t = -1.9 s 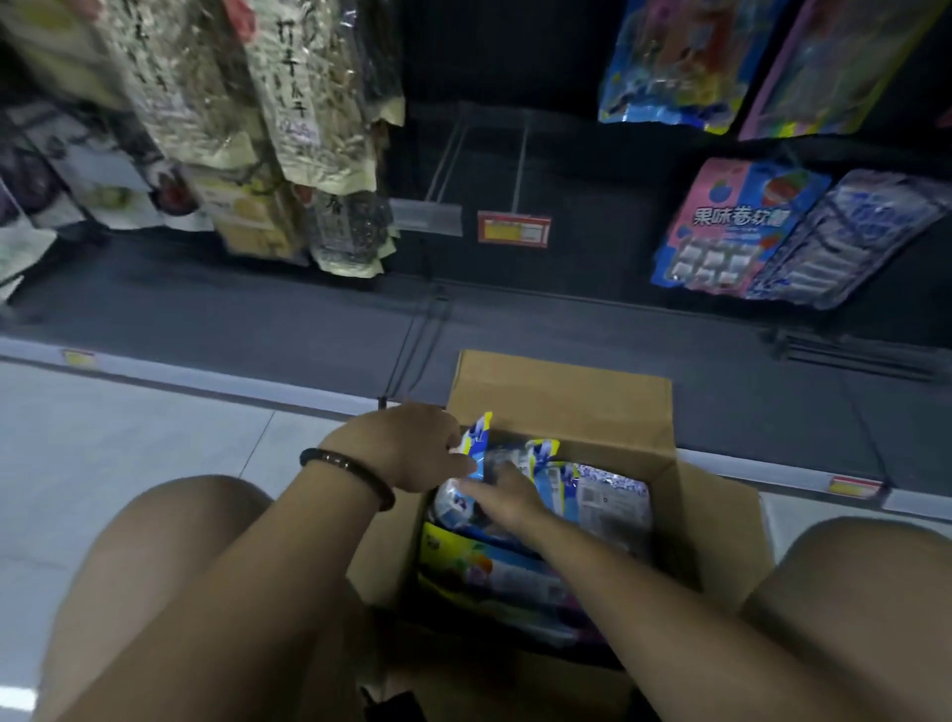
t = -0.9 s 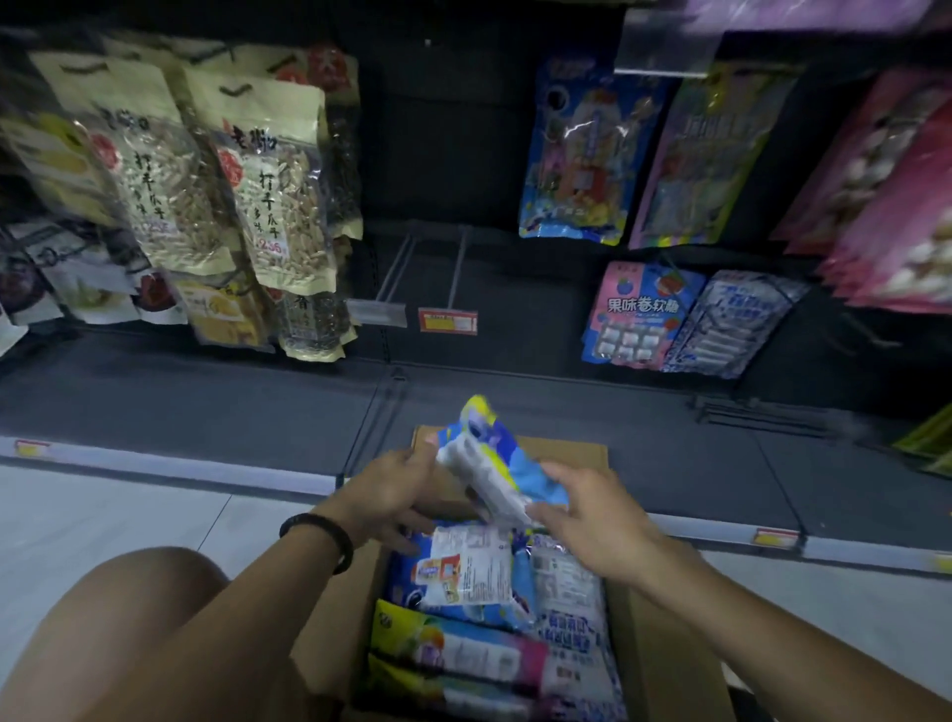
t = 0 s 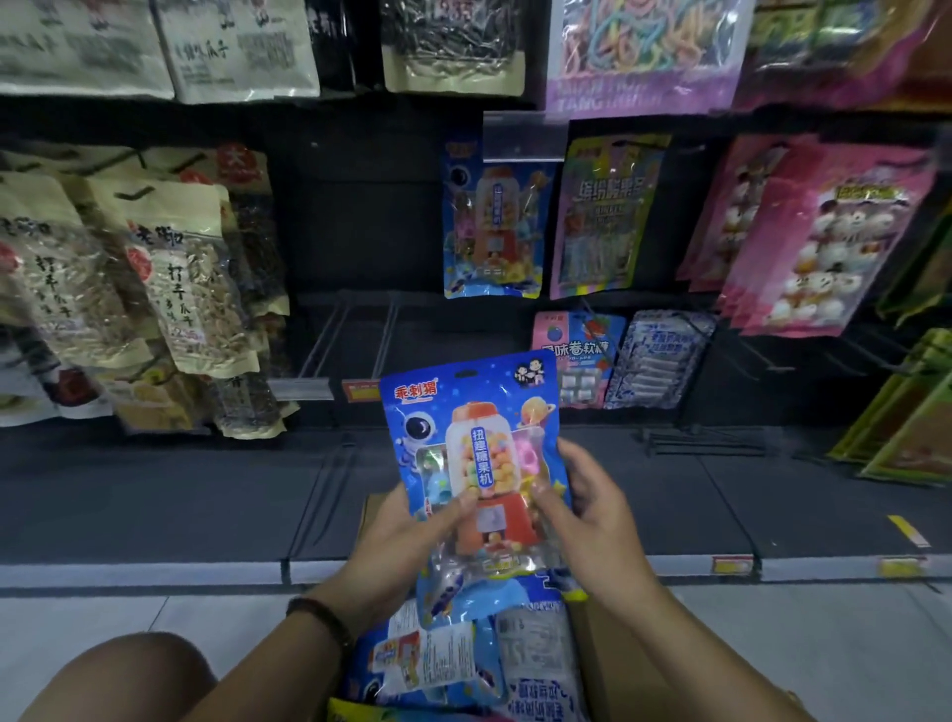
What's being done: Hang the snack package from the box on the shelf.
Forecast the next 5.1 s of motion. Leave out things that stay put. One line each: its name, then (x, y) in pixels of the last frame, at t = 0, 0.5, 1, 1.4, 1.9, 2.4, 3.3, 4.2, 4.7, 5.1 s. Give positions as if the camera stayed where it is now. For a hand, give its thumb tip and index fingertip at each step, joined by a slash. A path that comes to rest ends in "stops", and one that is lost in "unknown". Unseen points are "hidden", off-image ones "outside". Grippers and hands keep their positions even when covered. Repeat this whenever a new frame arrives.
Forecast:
blue candy-machine snack pack: (483, 484) (489, 407) (518, 293) (521, 280) (512, 261) (506, 249) (503, 237) stops
blue candy-machine snack pack: (428, 658) (428, 658) hidden hidden hidden hidden (426, 643) (415, 623) (424, 556) (454, 556)
left hand: (476, 501)/(470, 478) (472, 399)/(444, 357) (497, 306)/(461, 215) (495, 289)/(465, 206) (486, 321)/(458, 252) (469, 373)/(469, 332) (400, 659)/(404, 626) (385, 637)/(376, 621) (411, 516)/(433, 559) (441, 579)/(446, 546)
right hand: (538, 486)/(540, 445) (526, 393)/(551, 326) (550, 277)/(570, 215) (553, 253)/(572, 198) (532, 232)/(552, 186) (535, 259)/(553, 204) (468, 663)/(498, 645) (458, 636)/(457, 624) (488, 600)/(466, 583) (504, 561)/(523, 510)

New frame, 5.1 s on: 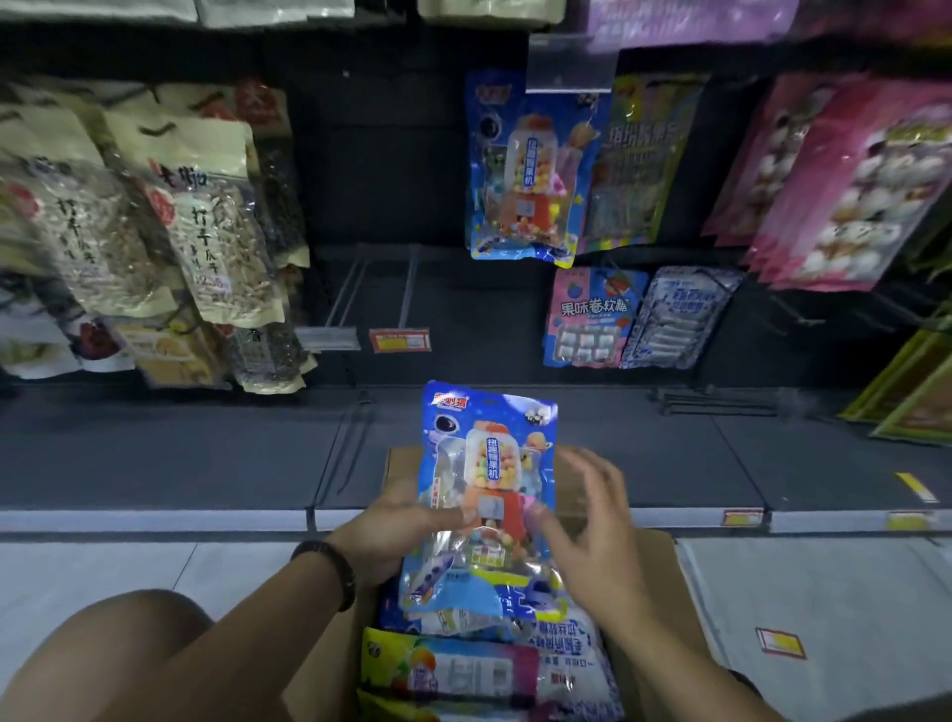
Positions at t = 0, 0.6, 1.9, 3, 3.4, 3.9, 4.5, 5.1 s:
blue candy-machine snack pack: (483, 499) (503, 378) (540, 209) (529, 177) stops
blue candy-machine snack pack: (443, 619) (443, 619) (443, 619) (443, 619) (443, 619) (434, 558) (456, 538) (465, 512)
left hand: (474, 517)/(477, 489) (477, 387)/(475, 372) (527, 210)/(489, 108) (477, 451)/(481, 443) (447, 552)/(444, 533) (430, 552)/(423, 535) (438, 531)/(397, 551) (471, 490)/(472, 508)
right hand: (535, 501)/(553, 454) (553, 380)/(601, 299) (568, 202)/(600, 129) (530, 417)/(524, 408) (510, 592)/(522, 587) (480, 591)/(507, 591) (493, 548)/(487, 532) (525, 564)/(517, 555)

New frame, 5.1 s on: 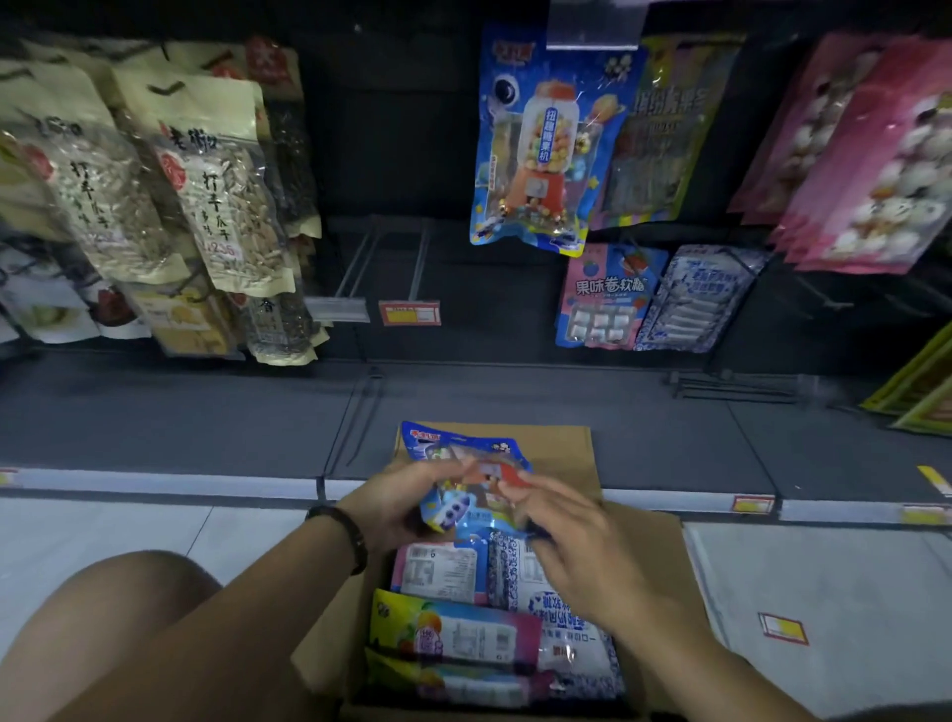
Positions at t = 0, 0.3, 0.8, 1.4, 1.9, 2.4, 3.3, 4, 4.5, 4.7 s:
blue candy-machine snack pack: (469, 484) (493, 473) (527, 367) (566, 173) (572, 146) (561, 142) (541, 203) stops
green and pink yogurt candy pack: (458, 631) (458, 631) (458, 631) (458, 631) (458, 631) (458, 631) (458, 631) (440, 640) (452, 599) (463, 535)
left hand: (476, 464)/(477, 483) (478, 485)/(480, 454) (492, 370)/(491, 345) (528, 185)/(498, 66) (529, 158)/(521, 54) (530, 155)/(505, 48) (479, 477)/(495, 485) (431, 572)/(433, 545) (435, 576)/(424, 593) (454, 527)/(414, 554)
right hand: (529, 538)/(520, 529) (544, 481)/(554, 429) (550, 395)/(587, 312) (578, 201)/(628, 113) (580, 171)/(631, 84) (562, 156)/(607, 70) (532, 468)/(523, 468) (507, 647)/(506, 619) (513, 580)/(517, 596) (526, 527)/(528, 542)

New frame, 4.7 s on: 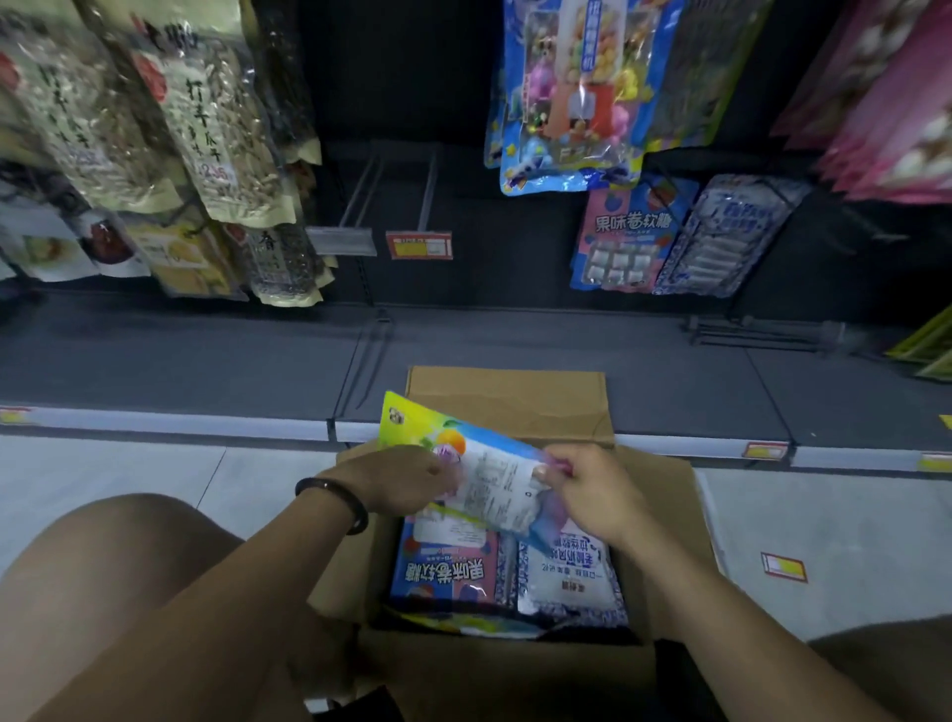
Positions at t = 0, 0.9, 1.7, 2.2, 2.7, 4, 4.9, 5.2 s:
green and pink yogurt candy pack: (476, 473) (525, 364) (737, 143) (829, 75) (768, 99) (740, 77) stops
green and pink yogurt candy pack: (469, 624) hidden hidden hidden hidden hidden (452, 622) (465, 553)
left hand: (467, 465)/(427, 491) (497, 384)/(503, 357) (698, 118)/outside (819, 56)/outside (782, 78)/outside (531, 404)/(536, 414) (443, 538)/(436, 507) (434, 526)/(426, 502)
right hand: (539, 467)/(541, 481) (565, 360)/(567, 278) (764, 153)/(878, 14) (859, 73)/outside (819, 78)/outside (585, 367)/(580, 351) (504, 640)/(494, 618) (506, 544)/(498, 543)

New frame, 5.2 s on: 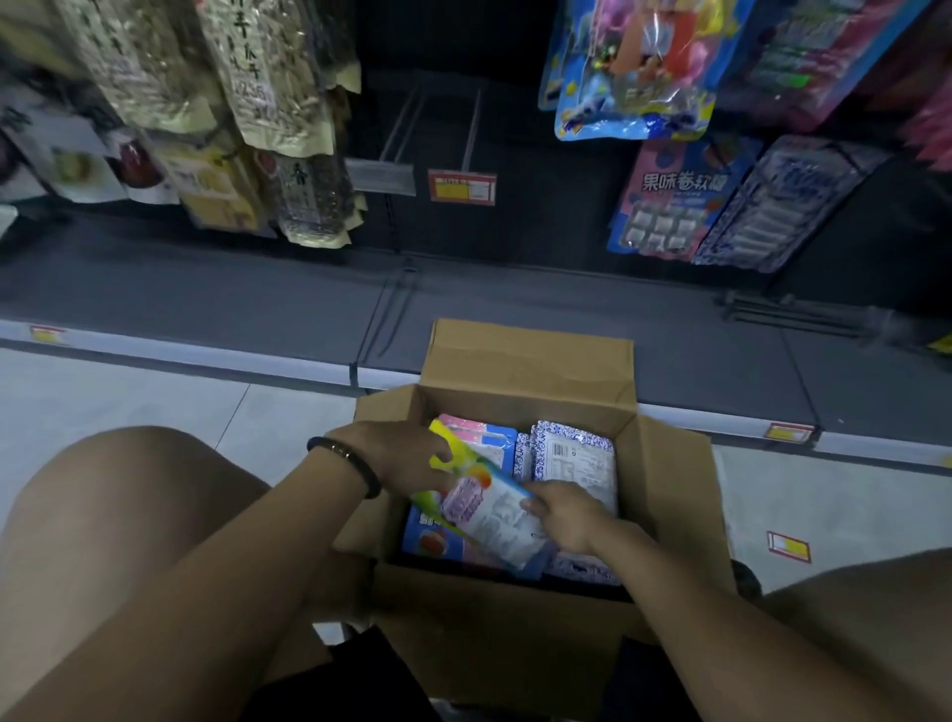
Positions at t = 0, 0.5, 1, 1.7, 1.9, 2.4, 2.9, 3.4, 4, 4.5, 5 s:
green and pink yogurt candy pack: (483, 503) (518, 394) (520, 376) (657, 212) (753, 142) (905, 57) (858, 61) (846, 7) (814, 50) stops
left hand: (457, 475)/(449, 451) (494, 425)/(478, 407) (504, 363)/(510, 359) (642, 187)/(610, 130) (760, 115)/outside (929, 36)/outside (885, 40)/outside (858, 18)/outside (697, 243)/(685, 243) (526, 494)/(523, 463) (530, 468)/(521, 442)
right hand: (522, 498)/(513, 497) (563, 412)/(547, 425) (553, 382)/(572, 312) (728, 189)/(814, 50) (825, 115)/outside outside (930, 15)/outside (874, 55)/outside (732, 243)/(727, 213) (582, 527)/(574, 492) (538, 550)/(531, 498)

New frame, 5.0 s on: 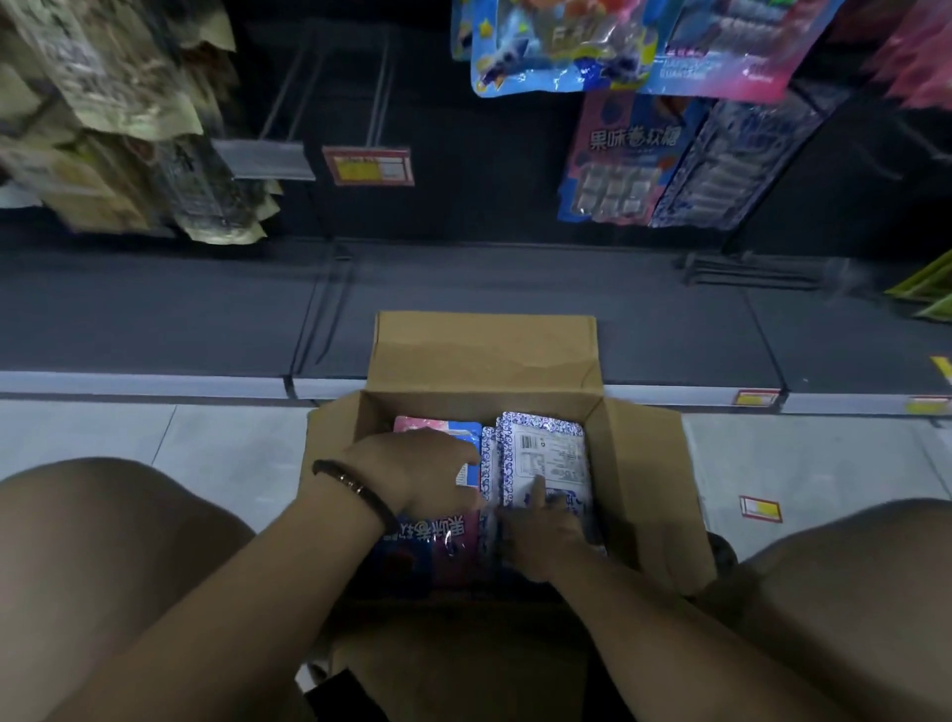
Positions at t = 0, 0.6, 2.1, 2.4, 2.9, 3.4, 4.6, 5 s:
white and blue patterned candy pack: (544, 484) (557, 508) (554, 401) (608, 395) (733, 370) (834, 273) (820, 198) (860, 181)
left hand: (486, 492)/(476, 456) (495, 504)/(490, 461) (517, 372)/(481, 382) (537, 355)/(541, 336) (658, 237)/(664, 276) (844, 187)/(823, 223) (829, 117)/(777, 140) (732, 250)/(726, 245)
right hand: (511, 556)/(499, 500) (595, 536)/(611, 497) (613, 373)/(618, 368) (676, 318)/(677, 326) (813, 210)/(770, 268) (920, 211)/(910, 243) (833, 209)/(833, 204) (769, 240)/(758, 235)

